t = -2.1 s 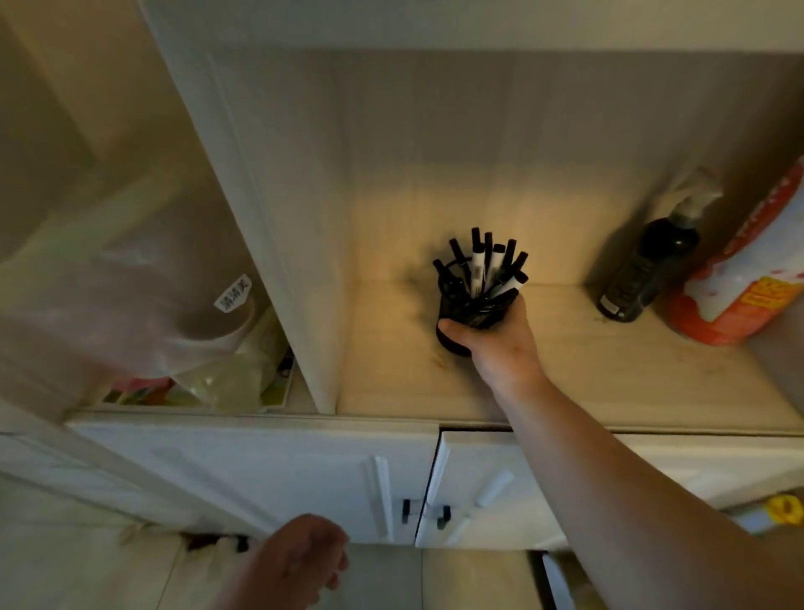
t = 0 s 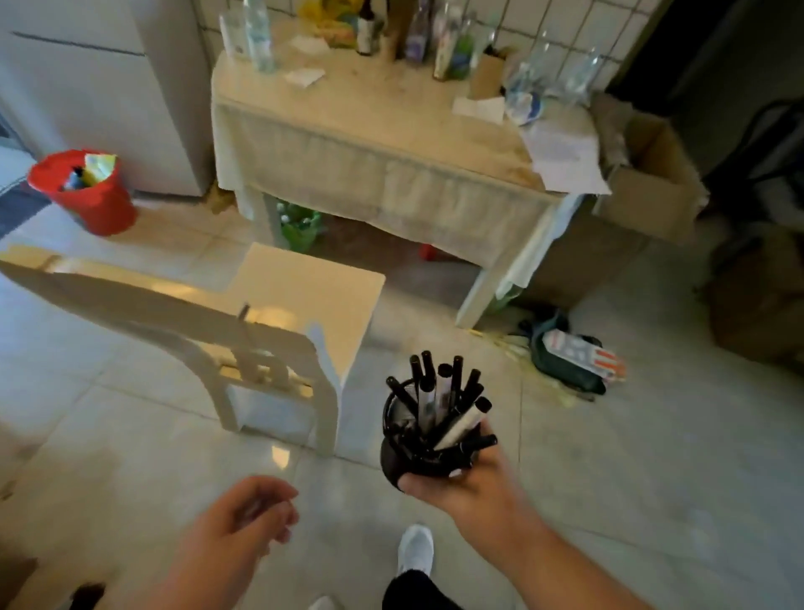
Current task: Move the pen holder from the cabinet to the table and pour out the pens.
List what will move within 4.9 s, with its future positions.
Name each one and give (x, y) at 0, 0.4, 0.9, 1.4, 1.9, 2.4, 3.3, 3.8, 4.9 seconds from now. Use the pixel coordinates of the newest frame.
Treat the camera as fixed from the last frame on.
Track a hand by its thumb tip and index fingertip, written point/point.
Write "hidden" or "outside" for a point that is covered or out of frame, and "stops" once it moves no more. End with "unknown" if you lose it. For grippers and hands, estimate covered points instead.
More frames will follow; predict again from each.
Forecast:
black mesh pen holder: (425, 443) (508, 408) (562, 306) (538, 214) (519, 148) (496, 110) (419, 88) (404, 88) (412, 90)
bunch of black and white markers: (440, 400) (523, 370) (565, 284) (542, 203) (526, 140) (494, 111) (414, 85) (392, 92) (387, 89)
left hand: (278, 523)/(288, 509) (355, 475)/(365, 468) (465, 359)/(467, 353) (470, 249)/(474, 243) (449, 172)/(455, 166) (447, 123)/(451, 119) (371, 91)/(377, 84) (361, 90)/(366, 81) (363, 90)/(366, 88)
right hand: (416, 494)/(424, 423) (490, 436)/(506, 385) (555, 321)/(563, 287) (532, 223)/(537, 197) (513, 150)/(516, 137) (492, 110)/(495, 101) (412, 85)/(419, 80) (399, 84)/(404, 80) (411, 87)/(415, 83)

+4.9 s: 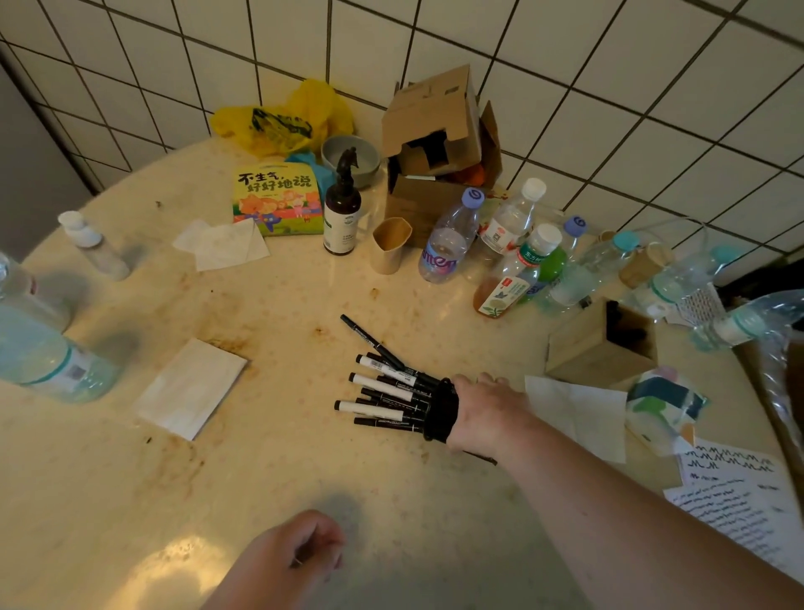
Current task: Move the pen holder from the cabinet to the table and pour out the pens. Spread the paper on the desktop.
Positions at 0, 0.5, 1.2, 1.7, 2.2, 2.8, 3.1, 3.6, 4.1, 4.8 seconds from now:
black mesh pen holder: (446, 413) (476, 426) (504, 419) (510, 424) stops
paper sheet with wavy lines: (744, 531) (744, 531) (744, 531) (744, 531) (744, 531) (744, 531) (744, 531) (733, 603) (748, 595) (601, 517)
slim black marker: (387, 424) (394, 466) stops
bunch of black and white markers: (389, 387) (406, 393) stops
left hand: (332, 554)/(340, 558) (347, 560)/(356, 565) (357, 560)/(374, 554) (385, 552)/(415, 556) outside outside outside outside outside outside
right hand: (450, 441)/(454, 393) (476, 460)/(484, 400) (480, 452)/(517, 402) outside/(548, 575) outside outside outside outside outside outside/(679, 604)

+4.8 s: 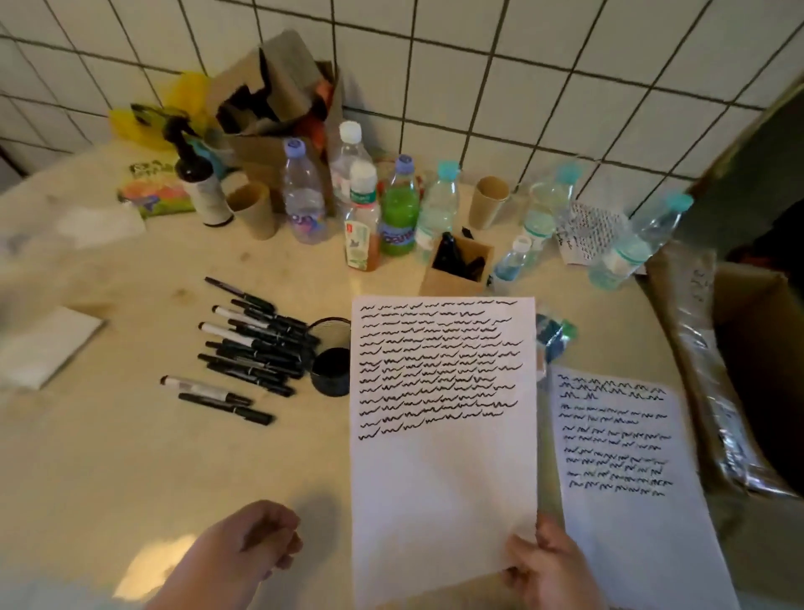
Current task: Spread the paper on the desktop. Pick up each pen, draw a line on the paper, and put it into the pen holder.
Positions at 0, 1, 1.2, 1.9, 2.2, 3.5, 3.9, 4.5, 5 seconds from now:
paper sheet with wavy lines: (445, 447) (256, 431) (210, 408) (222, 393) (203, 429) (253, 453) (254, 443) (253, 447) (204, 470)
slim black marker: (226, 407) (226, 407) (226, 407) (226, 407) (226, 407) (226, 407) (227, 392) (169, 430) (167, 431)
left hand: (282, 540)/(294, 537) (88, 457)/(111, 452) (67, 364)/(93, 385) (110, 371)/(131, 376) (118, 371)/(102, 331) (165, 390)/(166, 383) (171, 381)/(175, 361) (171, 382)/(175, 365) (162, 430)/(159, 434)
right hand: (501, 547)/(497, 519) (280, 526)/(284, 493) (231, 507)/(234, 477) (225, 373)/(218, 348) (220, 397)/(233, 361) (260, 427)/(274, 413) (242, 403)/(256, 381) (169, 419)/(163, 431) (173, 409)/(145, 433)

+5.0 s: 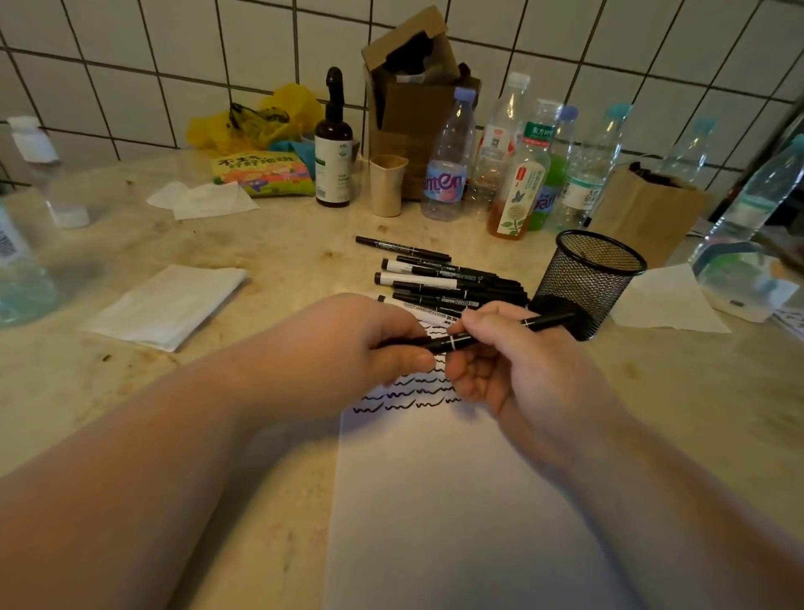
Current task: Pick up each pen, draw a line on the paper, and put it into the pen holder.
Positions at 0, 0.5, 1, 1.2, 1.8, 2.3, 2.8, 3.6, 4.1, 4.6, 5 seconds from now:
slim black marker: (477, 335) (522, 336) (445, 384) (444, 387) (459, 385) (517, 328) (478, 337) (634, 232) (590, 276) stops
white marker with black cap: (421, 313) (421, 313) (421, 313) (421, 313) (421, 313) (421, 313) (421, 313) (421, 313) (421, 313) (432, 318) (436, 324)
left hand: (437, 356)/(425, 369) (385, 299)/(374, 340) (397, 341)/(380, 370) (398, 341)/(381, 372) (398, 338)/(383, 368) (401, 337)/(400, 352) (416, 340)/(411, 358) (410, 349)/(409, 349) (406, 344)/(406, 344) stops
right hand: (461, 313)/(450, 335) (497, 332)/(487, 344) (403, 380)/(399, 396) (401, 383)/(398, 396) (416, 380)/(416, 398) (497, 305)/(482, 318) (464, 328)/(460, 335) (640, 220)/(616, 213) (632, 210)/(630, 212) (451, 327)/(452, 310) (451, 341)/(459, 342)

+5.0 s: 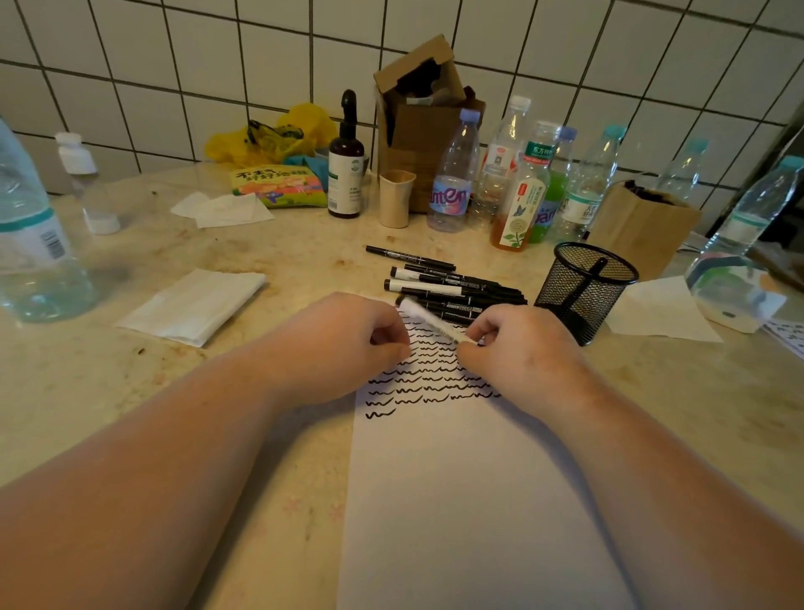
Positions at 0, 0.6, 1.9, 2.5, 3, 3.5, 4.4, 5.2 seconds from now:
white marker with black cap: (442, 326) (495, 328) (472, 362) (468, 370) (506, 335) (490, 329) (498, 321) (660, 260)
left hand: (412, 345)/(416, 345) (444, 343)/(435, 366) (410, 355)/(405, 357) (414, 366)/(410, 361) (411, 355)/(417, 347) (427, 343)/(429, 350) (432, 334)/(434, 370) (435, 330)/(437, 334)
right hand: (456, 343)/(464, 344) (461, 306)/(441, 330) (429, 369)/(431, 381) (426, 375)/(435, 391) (467, 326)/(468, 346) (451, 330)/(451, 332) (464, 331)/(456, 325) (663, 240)/(660, 243)

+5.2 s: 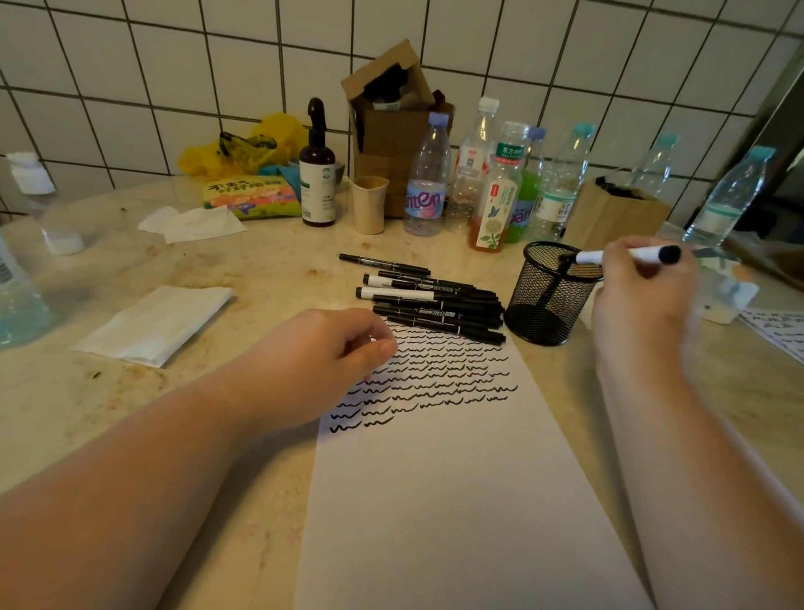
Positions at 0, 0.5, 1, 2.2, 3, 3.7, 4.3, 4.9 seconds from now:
white marker with black cap: (622, 257) (563, 270) stops
slim black marker: (447, 328) (440, 327) (443, 332) (469, 350) (465, 366) (464, 375) (495, 344) (458, 358)
left hand: (399, 338)/(403, 342) (389, 345)/(398, 348) (392, 346)/(399, 350) (404, 371)/(392, 405) (381, 352)/(369, 377) (386, 355)/(368, 380) (388, 363)/(397, 366) (402, 362)/(406, 385)
right hand: (624, 236)/(622, 239) (469, 330)/(465, 318) (459, 336)/(465, 324) (456, 339)/(437, 356) (436, 361)/(431, 383) (437, 368)/(423, 384) (469, 329)/(456, 341) (448, 352)/(443, 348)

